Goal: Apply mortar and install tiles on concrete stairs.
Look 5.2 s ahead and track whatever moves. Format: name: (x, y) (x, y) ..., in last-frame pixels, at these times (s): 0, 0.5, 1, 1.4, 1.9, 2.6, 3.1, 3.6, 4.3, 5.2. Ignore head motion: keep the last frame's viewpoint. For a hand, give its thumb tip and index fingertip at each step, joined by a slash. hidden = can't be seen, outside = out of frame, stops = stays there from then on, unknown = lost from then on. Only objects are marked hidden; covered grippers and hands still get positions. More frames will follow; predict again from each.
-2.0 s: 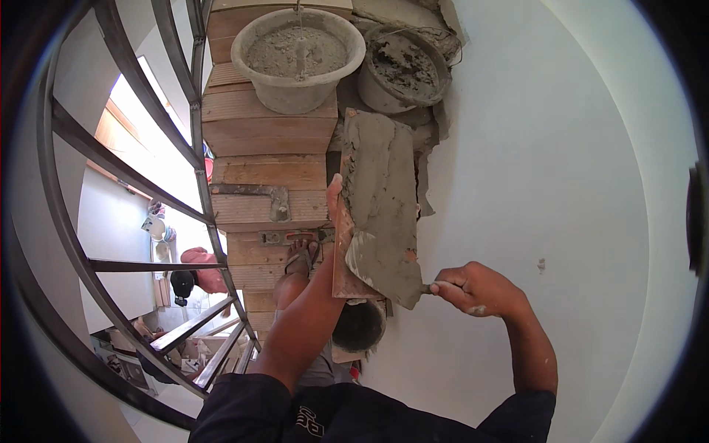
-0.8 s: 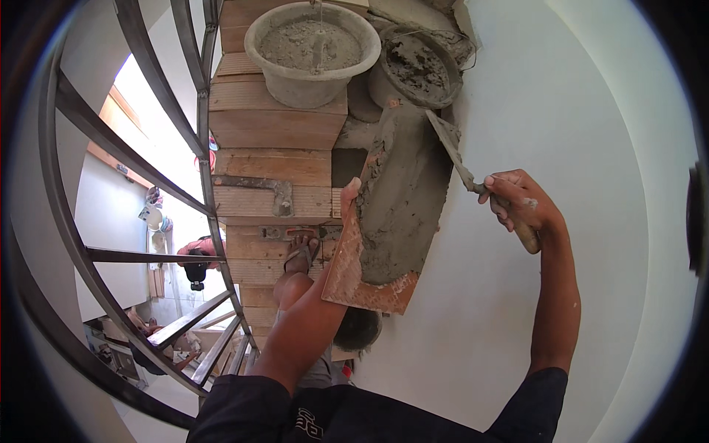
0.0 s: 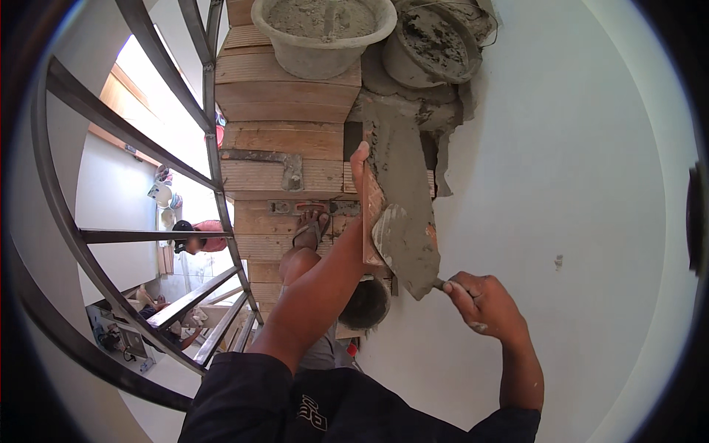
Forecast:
wood-look ceramic tile: (397, 186) (391, 188) (391, 192) (383, 188) (409, 193) (407, 202) (402, 198) (406, 202) (399, 190) (411, 211)
wooden-handled trowel: (421, 266) (452, 287) (445, 273) (445, 301) (426, 262) (461, 209) (417, 283) (424, 257) (407, 281) (430, 254)
left hand: (360, 143)/(401, 133) (360, 138)/(402, 131) (365, 142)/(412, 136) (347, 135)/(391, 127) (380, 144)/(435, 151) (386, 153)/(435, 153) (381, 151)/(414, 149) (389, 150)/(437, 160) (376, 143)/(421, 144) (388, 162)/(433, 169)
right hand: (446, 287)/(454, 296) (474, 310)/(476, 314) (475, 286)/(481, 293) (465, 313)/(467, 320) (461, 270)/(472, 271) (483, 215)/(486, 235) (443, 299)/(447, 313) (453, 273)/(460, 273) (437, 293)/(447, 306) (457, 269)/(467, 268)

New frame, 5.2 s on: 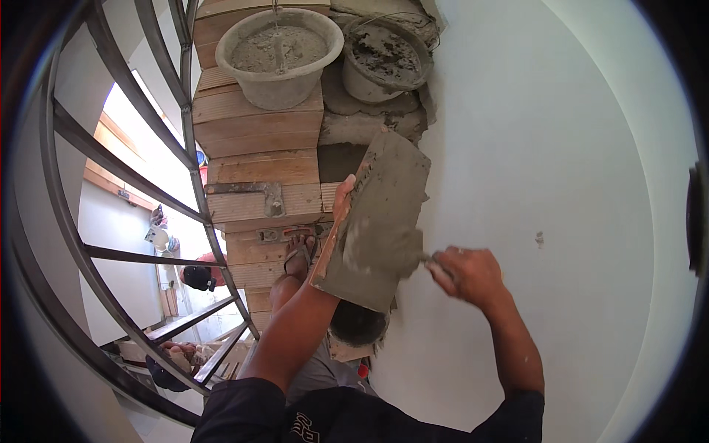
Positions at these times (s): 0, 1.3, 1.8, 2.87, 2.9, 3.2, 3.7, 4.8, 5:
wood-look ceramic tile: (378, 216) (350, 179) (357, 174) (348, 171) (348, 171) (354, 171) (360, 174) stops
wooden-handled trowel: (402, 254) (363, 333) (349, 341) (340, 331) stops
left hand: (348, 173)/(392, 173) (371, 176)/(361, 165) (354, 199)/(369, 164) (358, 191)/(370, 165) (360, 192)/(372, 166) (362, 192)/(373, 168) (366, 194)/(376, 172) (367, 185)/(376, 163) (362, 176)/(366, 157)
right hand: (431, 265)/(442, 262) (349, 354)/(351, 352) (336, 348)/(342, 343) (327, 334)/(329, 336) (327, 337)/(329, 339) (329, 342)/(330, 341) (331, 338)/(332, 338) (326, 341)/(326, 343) (327, 340)/(327, 341)

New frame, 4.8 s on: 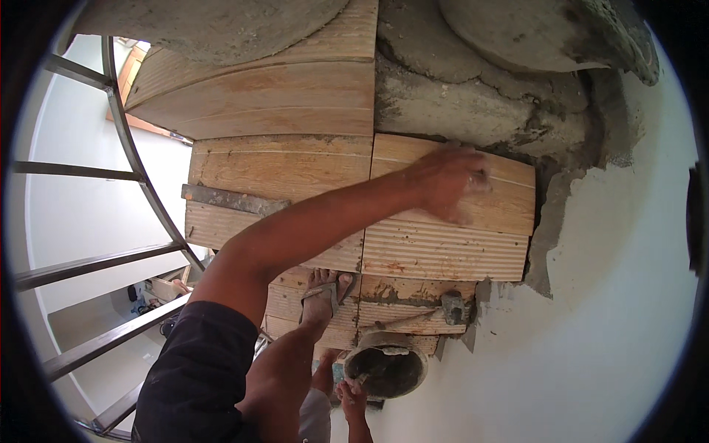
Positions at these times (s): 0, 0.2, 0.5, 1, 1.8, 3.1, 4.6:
rubber mallet: (436, 312) (436, 312) (436, 312) (439, 312) (503, 344) (494, 328) (518, 355)
left hand: (462, 223)/(488, 186) (458, 209)/(474, 172) (376, 229)/(387, 191) (379, 220)/(374, 194) (368, 215)/(363, 197) (368, 212)/(363, 197) (361, 210)/(364, 200)
right hand: (342, 382)/(343, 379) (344, 382)/(344, 379) (384, 364)/(384, 362) (429, 308)/(434, 311) (512, 356)/(514, 334) (507, 336)/(504, 315) (525, 357)/(528, 331)

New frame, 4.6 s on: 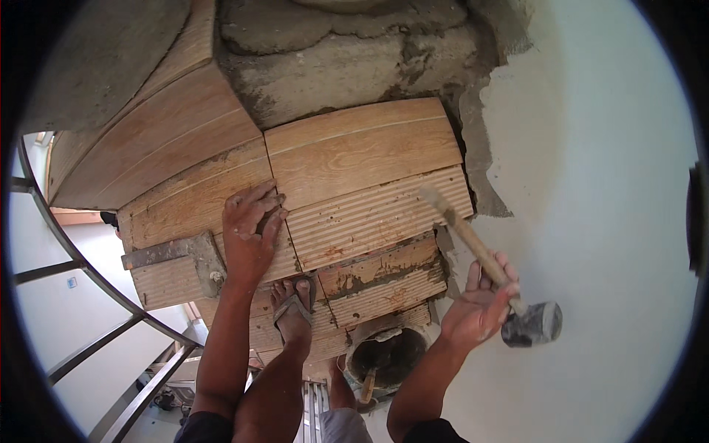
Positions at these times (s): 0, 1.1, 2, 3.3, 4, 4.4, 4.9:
rubber mallet: (504, 288) (519, 306) (362, 170) (388, 175) (385, 169) (399, 164) (364, 161)
left hand: (280, 214)/(279, 203) (285, 215)/(282, 202) (290, 213)/(288, 201) (373, 241)/(322, 184) (356, 229)/(312, 175) (335, 220)/(289, 169) (325, 228)/(289, 167)
right hand: (513, 287)/(504, 261) (515, 309)/(487, 274) (370, 209)/(381, 193) (393, 229)/(400, 208) (392, 227)/(403, 207) (395, 221)/(404, 200) (375, 216)/(385, 195)

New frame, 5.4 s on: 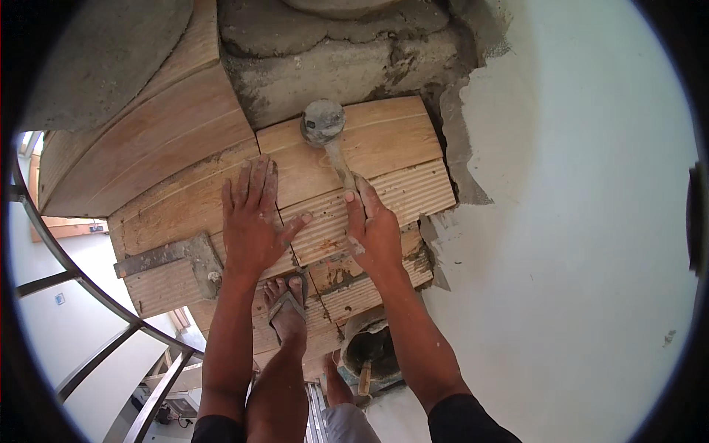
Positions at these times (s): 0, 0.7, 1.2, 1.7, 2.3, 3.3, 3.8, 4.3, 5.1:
rubber mallet: (333, 146) (405, 137) (388, 128) (368, 139) (324, 156) (344, 180) (400, 268) (410, 273) (404, 265)
left hand: (304, 216)/(272, 171) (336, 178)/(322, 134) (342, 172)/(320, 127) (290, 184)/(278, 150) (279, 196)/(264, 159) (285, 198)/(264, 159) (305, 261)/(278, 213) (300, 271)/(283, 222) (310, 270)/(278, 222)
right hand: (349, 199)/(358, 182) (415, 169)/(397, 173) (395, 179)/(397, 168) (381, 201)/(384, 180) (341, 210)/(346, 189) (361, 230)/(365, 213) (384, 308)/(385, 294) (400, 294)/(377, 296) (398, 287)/(374, 290)

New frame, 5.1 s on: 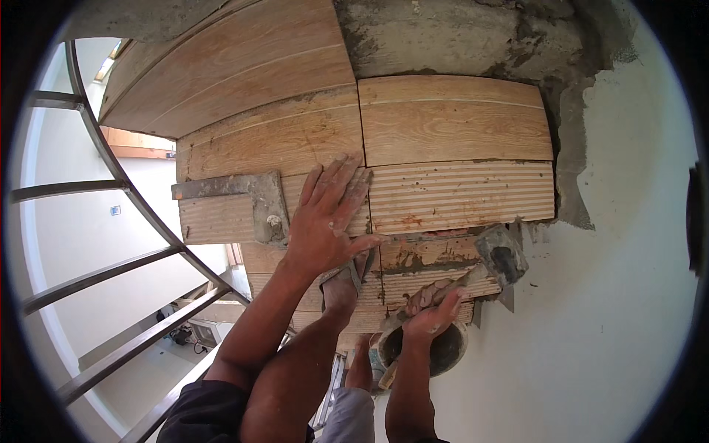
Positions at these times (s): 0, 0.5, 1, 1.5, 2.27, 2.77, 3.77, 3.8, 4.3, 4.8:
rubber mallet: (482, 269) (483, 287) (464, 267) (465, 266) (439, 221) (463, 255) (483, 272) (482, 274) (456, 272) (451, 275)
right hand: (467, 291)/(441, 286) (461, 306)/(449, 305) (444, 287)/(423, 284) (450, 282)/(428, 279) (428, 252)/(429, 254) (438, 282)/(429, 279) (464, 290)/(444, 288) (461, 292)/(443, 290) (437, 286)/(425, 294) (425, 280)/(423, 287)

